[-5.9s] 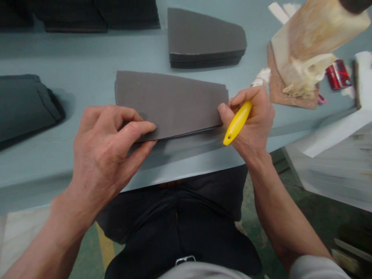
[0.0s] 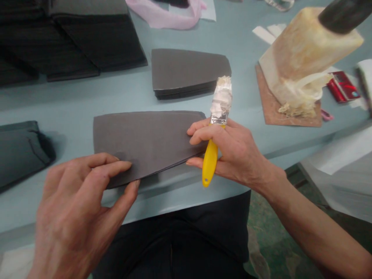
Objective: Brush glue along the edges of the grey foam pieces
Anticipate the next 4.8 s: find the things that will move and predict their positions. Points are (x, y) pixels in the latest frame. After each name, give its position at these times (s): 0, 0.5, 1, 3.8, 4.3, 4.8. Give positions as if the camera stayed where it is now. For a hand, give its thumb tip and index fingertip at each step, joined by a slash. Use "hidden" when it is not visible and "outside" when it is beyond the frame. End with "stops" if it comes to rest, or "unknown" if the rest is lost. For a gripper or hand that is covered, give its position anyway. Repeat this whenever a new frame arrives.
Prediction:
yellow-handled glue brush: (216, 133) (214, 132) (210, 135) (238, 127) (223, 124) (213, 117)
tapered grey foam piece: (149, 144) (148, 142) (147, 137) (191, 96) (170, 109) (151, 132)
left hand: (127, 180)/(126, 168) (150, 173)/(148, 160) (165, 167)/(166, 153) unknown
right hand: (185, 164)/(192, 146) (184, 163)/(191, 145) (182, 157)/(191, 144) (199, 122)/(227, 113) (189, 122)/(211, 110) (195, 117)/(196, 114)

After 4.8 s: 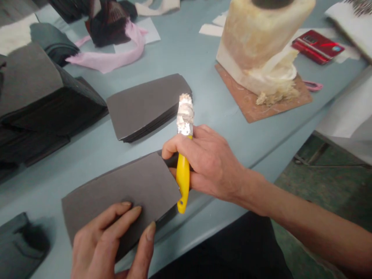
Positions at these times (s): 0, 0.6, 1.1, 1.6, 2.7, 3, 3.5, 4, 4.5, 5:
yellow-handled glue brush: (184, 153) (187, 145) (204, 170) (197, 176) (194, 185) (197, 186) (197, 185) (197, 185) (181, 218) hidden
tapered grey foam piece: (123, 202) (122, 206) (128, 206) (131, 210) (125, 213) (126, 211) (125, 212) (123, 215) (116, 229) (100, 247)
left hand: (140, 227)/(136, 211) (145, 226)/(141, 211) (145, 229)/(142, 213) (60, 262)/(69, 235) (93, 253)/(103, 241) (94, 245)/(104, 232) (96, 244)/(103, 230) (95, 249)/(105, 230) (94, 251)/(104, 233) (92, 252)/(103, 233)
right hand: (164, 165)/(165, 158) (159, 169)/(169, 150) (166, 173)/(181, 165) (166, 182)/(175, 170) (165, 187)/(181, 176) (167, 185)/(183, 178) (172, 183)/(179, 180) (167, 187)/(178, 179) (141, 212)/(161, 202) unknown

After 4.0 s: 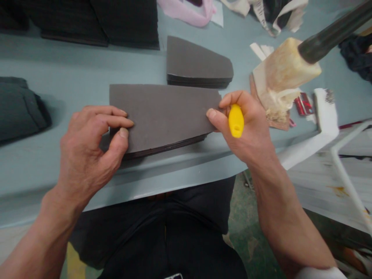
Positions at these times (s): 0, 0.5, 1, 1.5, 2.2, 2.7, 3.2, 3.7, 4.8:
yellow-handled glue brush: (236, 115) (244, 108) (244, 90) (249, 113) (235, 120) (233, 124) (236, 122) (233, 122) (232, 119)
left hand: (126, 130)/(131, 126) (125, 131)/(131, 127) (123, 130)/(131, 126) (123, 131)/(133, 127) (125, 130)/(132, 127) (125, 130)/(131, 127) (123, 132)/(132, 128) (140, 129)/(146, 121) (178, 96)/(196, 85)
right hand: (207, 115)/(220, 110) (206, 104)/(226, 102) (200, 94)/(226, 90) (205, 104)/(231, 101) (205, 116)/(221, 114) (207, 117)/(218, 117) (213, 116)/(224, 118) (212, 115)/(221, 118) (217, 107)/(217, 113)

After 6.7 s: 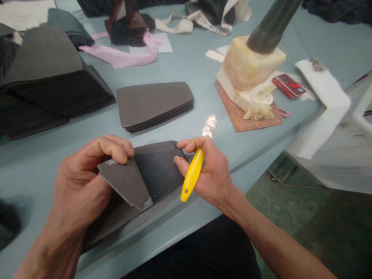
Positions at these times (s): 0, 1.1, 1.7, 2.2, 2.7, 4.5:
yellow-handled glue brush: (198, 158) (194, 153) (196, 155) (195, 155) (194, 154) (194, 152)
tapered grey foam piece: (112, 203) (120, 202) (127, 197) (129, 190) (128, 189) (125, 198)
left hand: (132, 159)/(121, 168) (133, 163)/(144, 155) (137, 163)/(153, 150) (139, 163)/(153, 144) (134, 162)/(153, 148) (134, 163)/(138, 156)
right hand: (178, 158)/(185, 152) (172, 154)/(182, 150) (167, 154)/(186, 150) stops

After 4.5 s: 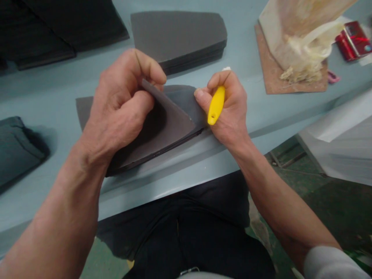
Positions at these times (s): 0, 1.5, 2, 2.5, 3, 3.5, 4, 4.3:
left hand: (152, 97)/(158, 89) (154, 93)/(152, 78) (147, 101)/(157, 83) (167, 115)/(170, 84) (165, 122)/(176, 75) (166, 122)/(176, 71) (170, 118)/(179, 97) (172, 115)/(181, 103)
right hand: (189, 93)/(207, 93) (190, 93)/(207, 93) (190, 87)/(206, 91) (189, 84)/(205, 90) (192, 82)/(208, 87) (193, 79)/(209, 85) (193, 75)/(208, 84) (192, 78)/(209, 83)

